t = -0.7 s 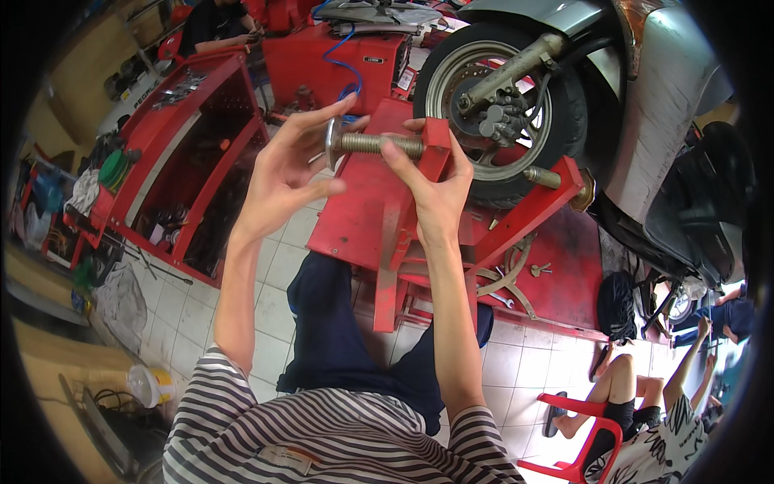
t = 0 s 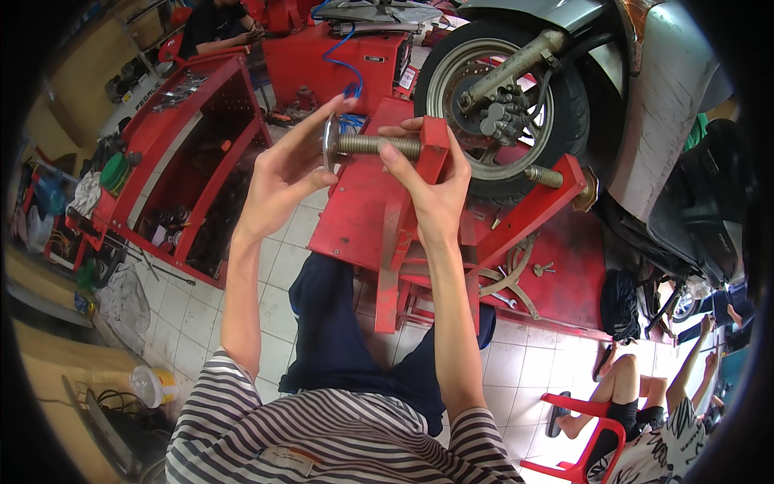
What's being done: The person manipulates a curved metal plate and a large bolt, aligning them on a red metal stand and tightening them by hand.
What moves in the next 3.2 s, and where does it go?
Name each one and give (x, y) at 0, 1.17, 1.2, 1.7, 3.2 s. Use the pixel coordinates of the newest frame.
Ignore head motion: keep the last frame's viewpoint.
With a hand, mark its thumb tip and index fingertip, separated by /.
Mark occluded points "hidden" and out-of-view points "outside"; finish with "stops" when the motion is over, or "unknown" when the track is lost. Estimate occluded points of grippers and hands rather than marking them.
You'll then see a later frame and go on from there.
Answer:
left hand: (343, 174)/(341, 100) (311, 130)/(339, 131) (312, 135)/(338, 134) (325, 137)/(334, 117) (316, 173)/(342, 107)
right hand: (381, 148)/(404, 124) (379, 148)/(400, 128) (380, 148)/(401, 127) (378, 149)/(400, 128) (365, 162)/(398, 126)

